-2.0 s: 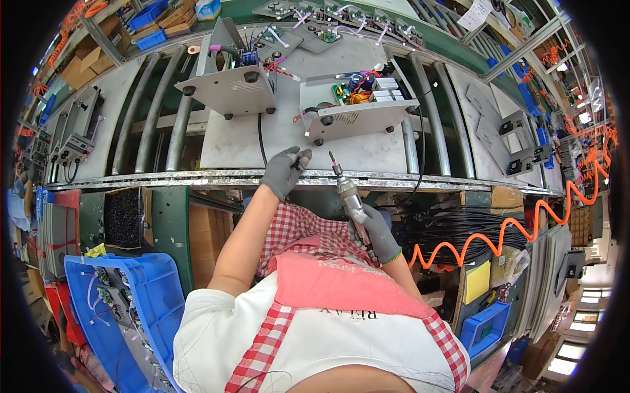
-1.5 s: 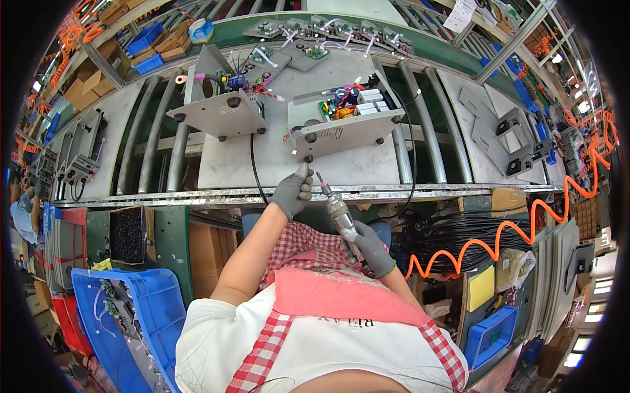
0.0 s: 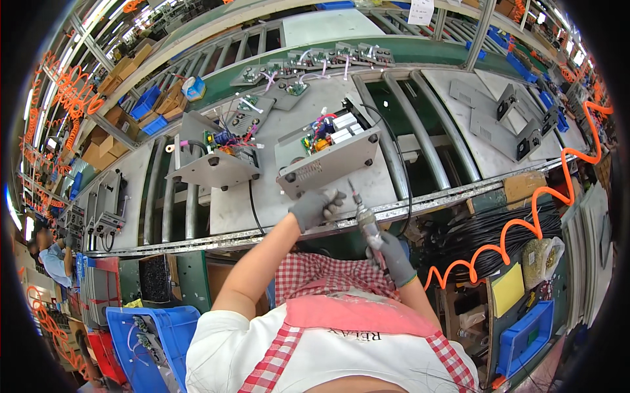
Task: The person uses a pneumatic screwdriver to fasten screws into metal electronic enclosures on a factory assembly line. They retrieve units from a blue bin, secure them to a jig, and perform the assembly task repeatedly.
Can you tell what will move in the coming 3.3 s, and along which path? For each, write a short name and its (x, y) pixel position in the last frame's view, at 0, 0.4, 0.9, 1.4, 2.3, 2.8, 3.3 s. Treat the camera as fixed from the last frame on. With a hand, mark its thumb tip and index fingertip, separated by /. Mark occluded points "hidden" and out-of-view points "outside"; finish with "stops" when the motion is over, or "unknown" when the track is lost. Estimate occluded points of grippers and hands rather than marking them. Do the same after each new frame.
pneumatic screwdriver with orange hose: (369, 226) (387, 199) (386, 196) (386, 195) (431, 210) (385, 220) (349, 201)
gray metal enclosure with white components: (328, 152) (337, 150) (338, 155) (335, 156) (329, 150) (323, 141) (299, 140)
left hand: (336, 186)/(340, 194) (342, 103)/(346, 109) (351, 112)/(344, 116) (353, 113)/(346, 118) (282, 141)/(288, 146) (299, 150)/(290, 138) (312, 117)/(300, 120)
right hand: (370, 238)/(369, 242) (389, 210)/(388, 216) (386, 205)/(387, 211) (386, 203)/(387, 211) (433, 218)/(425, 223) (380, 227)/(386, 233) (356, 219)/(359, 200)

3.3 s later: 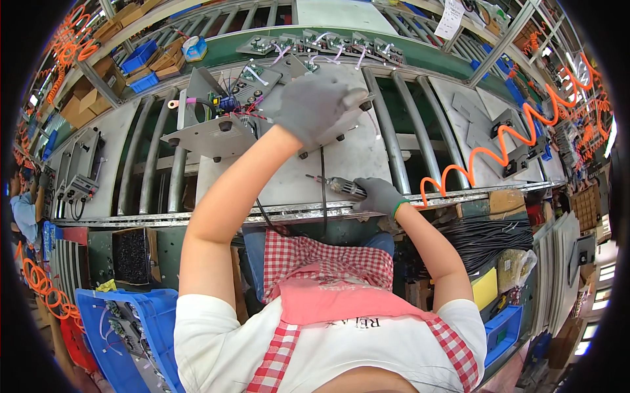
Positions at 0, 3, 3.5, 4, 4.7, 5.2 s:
left hand: (354, 101)/(337, 100) (262, 341)/(285, 309) unknown

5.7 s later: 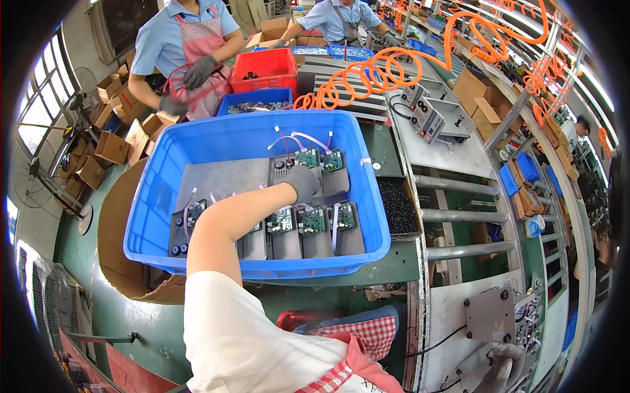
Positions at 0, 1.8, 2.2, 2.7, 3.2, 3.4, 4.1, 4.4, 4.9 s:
gray front panel with orange knob: (334, 175) (429, 369) outside outside (511, 373) (509, 373) (507, 370) (507, 372) (518, 381)
gray front panel with orange knob: (293, 172) (430, 360) (448, 382) (422, 385) (426, 375) (427, 377) (433, 380) (440, 381) (476, 386)
left hand: (310, 198)/(306, 192) (458, 370)/(452, 360) (441, 388)/(439, 379) (409, 385)/(406, 377) (413, 376)/(407, 368) (412, 377)/(407, 371) (419, 383)/(415, 377) (425, 384)/(423, 376) (478, 379)/(476, 364)
right hand: (512, 361)/(508, 348) (460, 386)/(457, 359) outside outside (528, 373)/(528, 371) (528, 372)/(528, 374) (526, 370)/(524, 372) (526, 376)/(536, 380) outside/(471, 381)

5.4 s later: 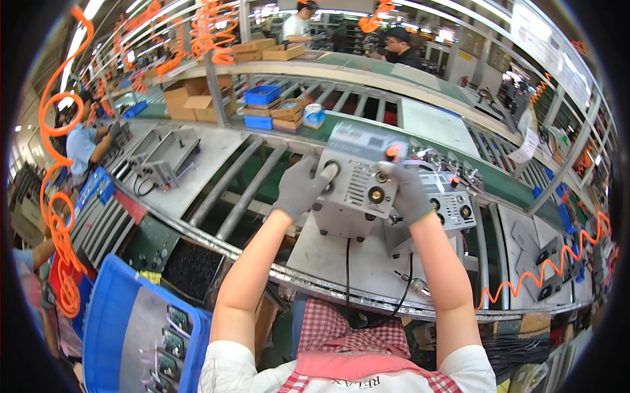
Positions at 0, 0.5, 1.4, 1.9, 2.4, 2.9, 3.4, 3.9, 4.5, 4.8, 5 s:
pneumatic screwdriver with orange hose: (418, 287) (418, 287) (418, 287) (465, 282) (453, 276) (458, 284) (451, 301) (434, 292) (424, 133) (394, 131) (383, 131)
gray front panel with orange knob: (360, 169) (350, 176) (351, 186) stops
left hand: (332, 166)/(325, 173) (321, 168)/(327, 176) (310, 291)/(310, 283) (347, 295)/(353, 304) (338, 303)/(344, 303) (362, 294)/(370, 304) (384, 284)/(392, 294) (378, 278)/(393, 284) (333, 190)/(331, 186) (338, 193)/(340, 188) (337, 193)/(339, 188)
right hand: (386, 168)/(379, 161) (363, 167)/(377, 164) (456, 310)/(462, 307) (503, 268)/(494, 270) (455, 263)/(464, 257) (448, 278)/(459, 268) (454, 294)/(460, 270) (451, 285)/(455, 254) (407, 122)/(403, 110) (374, 119)/(374, 109) (364, 120)/(363, 111)

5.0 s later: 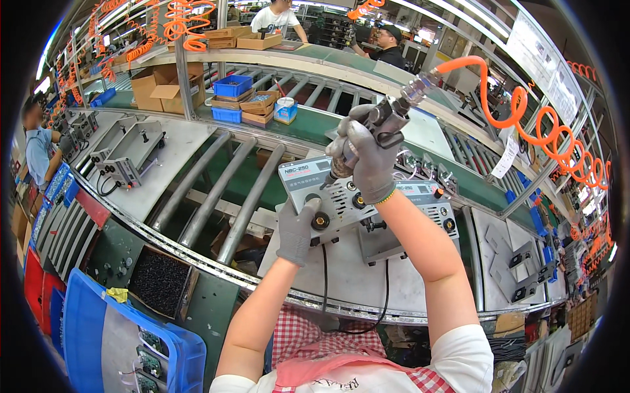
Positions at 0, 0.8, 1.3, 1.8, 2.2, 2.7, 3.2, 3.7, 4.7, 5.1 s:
pneumatic screwdriver with orange hose: (369, 136) (448, 150) (483, 264) (489, 267) (498, 224) (475, 177) (465, 170) (502, 200) (364, 308) (383, 318)
gray front panel with orange knob: (433, 209) (433, 209) (433, 209) (433, 209) (433, 209) (425, 213) stops
left hand: (314, 201)/(315, 195) (267, 251)/(266, 238) (367, 251)/(388, 248) (392, 252)/(407, 246) (393, 256)/(403, 262) (409, 217)/(402, 216) (407, 215)/(403, 215) (400, 228)/(391, 220) (332, 312)/(325, 304) (168, 263)/(160, 261)
right hand: (353, 126)/(353, 114) (465, 126)/(442, 108) (500, 263)/(500, 222) (500, 268)/(497, 236) (500, 214)/(503, 197) (476, 165)/(475, 159) (463, 158)/(462, 155) (504, 195)/(484, 192) (370, 333)/(367, 323) (382, 324)/(372, 325)

